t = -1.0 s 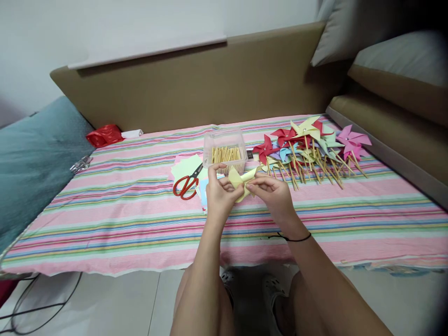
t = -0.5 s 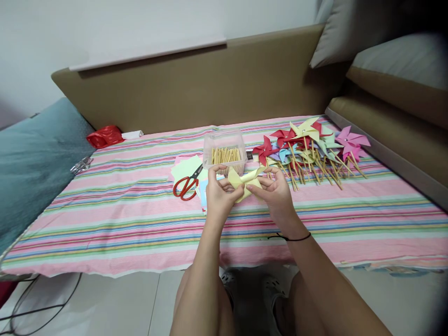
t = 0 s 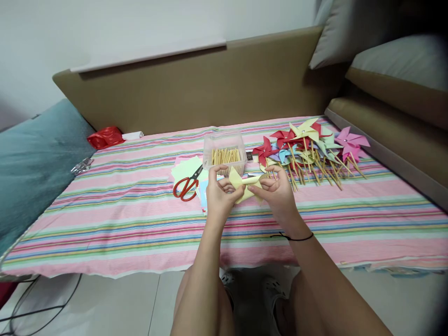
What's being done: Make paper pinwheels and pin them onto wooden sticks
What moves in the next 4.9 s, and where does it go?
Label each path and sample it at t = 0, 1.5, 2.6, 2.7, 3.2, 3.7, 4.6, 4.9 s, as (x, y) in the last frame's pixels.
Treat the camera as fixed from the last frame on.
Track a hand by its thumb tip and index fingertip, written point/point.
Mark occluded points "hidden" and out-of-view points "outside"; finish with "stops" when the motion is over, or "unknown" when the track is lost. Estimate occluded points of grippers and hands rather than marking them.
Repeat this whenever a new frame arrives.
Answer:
yellow paper pinwheel: (246, 185) (247, 186) (244, 188) (239, 184) (199, 174) (170, 180) (177, 180) (178, 178)
left hand: (246, 187)/(228, 171) (247, 188)/(228, 172) (250, 189)/(229, 173) (246, 186)/(224, 174) (201, 176)/(186, 174) (169, 181)/(159, 181) (175, 180)/(165, 179) (176, 177)/(168, 174)
right hand: (249, 187)/(268, 173) (249, 187)/(265, 168) (249, 187)/(259, 170) (250, 185)/(258, 171) (251, 181)/(256, 174) (233, 163)/(233, 164) (220, 162)/(224, 163) (219, 145)/(219, 149)

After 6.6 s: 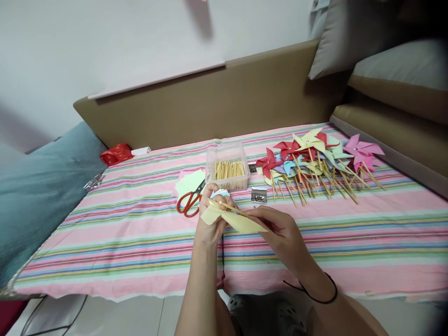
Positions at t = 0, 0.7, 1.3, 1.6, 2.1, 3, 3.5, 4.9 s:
yellow paper pinwheel: (227, 216) (224, 216) (226, 221) (224, 221) (223, 225) (219, 231) (218, 230) (234, 188)
wooden stick: (242, 214) (240, 212) (241, 215) (240, 214) (238, 218) (237, 223) (237, 223) (251, 200)
left hand: (227, 207)/(214, 190) (222, 206)/(211, 185) (222, 210)/(210, 190) (219, 208)/(209, 190) (217, 207)/(209, 192) (213, 211)/(207, 192) (214, 207)/(208, 195) (221, 194)/(207, 184)
right hand: (249, 219)/(239, 217) (252, 221)/(239, 216) (257, 220)/(241, 218) (260, 220)/(241, 219) (261, 221)/(241, 220) (258, 224)/(240, 223) (256, 225)/(239, 221) (258, 208)/(253, 202)

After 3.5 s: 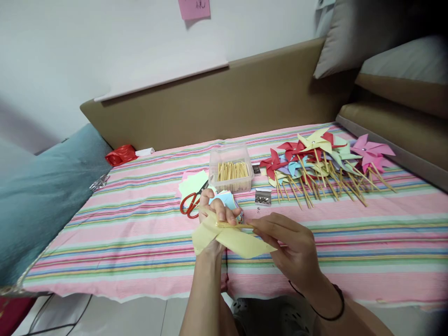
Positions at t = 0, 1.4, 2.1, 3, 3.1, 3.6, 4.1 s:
yellow paper pinwheel: (223, 233) (239, 190) (236, 190) (222, 200) (223, 201) (234, 187) (231, 191)
wooden stick: (242, 226) (256, 202) (255, 205) (248, 211) (249, 211) (256, 204) (252, 206)
left hand: (219, 210)/(212, 198) (225, 196)/(211, 185) (236, 197)/(214, 191) (215, 192)/(198, 193) (216, 192)/(201, 193) (209, 188)/(207, 189) (219, 190)/(213, 193)
right hand: (262, 228)/(245, 224) (263, 210)/(257, 204) (261, 210)/(255, 205) (261, 218)/(259, 221) (263, 217)/(260, 220) (269, 212)/(267, 217) (266, 214)/(265, 220)

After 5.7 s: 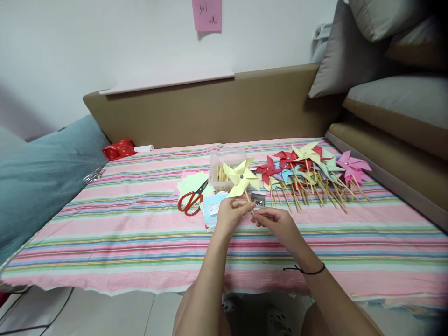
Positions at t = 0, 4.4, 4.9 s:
yellow paper pinwheel: (242, 176) (334, 157) (334, 157)
right hand: (253, 215)/(253, 218) (291, 161)/(289, 156) (310, 164)/(308, 148)

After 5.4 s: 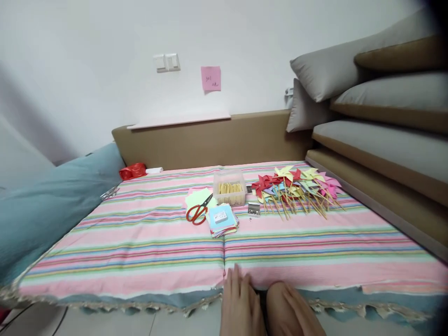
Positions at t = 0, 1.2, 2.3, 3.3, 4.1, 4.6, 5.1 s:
light blue paper square: (222, 219) (222, 219) (224, 218) (228, 220) (226, 233) (229, 237) (240, 222)
small white labeled box: (221, 217) (220, 218) (213, 216) (207, 210) (210, 204) (224, 206) (219, 211)
left hand: (251, 297)/(250, 276) (220, 222)/(216, 216) (217, 218)/(214, 216) (209, 209)/(205, 210) (212, 207)/(210, 206) (224, 208)/(222, 208) (222, 213)/(219, 213)

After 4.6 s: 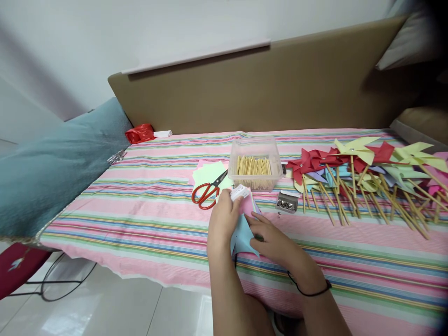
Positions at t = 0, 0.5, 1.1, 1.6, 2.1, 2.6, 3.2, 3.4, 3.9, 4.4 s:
light blue paper square: (243, 237) (263, 221) (289, 200) (280, 211) (290, 211) (282, 211) (287, 211) (288, 211) (291, 212) (285, 208)
small white labeled box: (240, 193) (232, 199) (235, 197) (242, 201) stops
left hand: (240, 197)/(237, 194) (236, 201)/(232, 201) (245, 192)/(237, 188) (282, 206)/(260, 194) (261, 189)/(275, 199) (284, 205)/(274, 200) (293, 206)/(278, 200) (295, 205)/(282, 197) (303, 210)/(286, 195) (295, 208)/(279, 196)

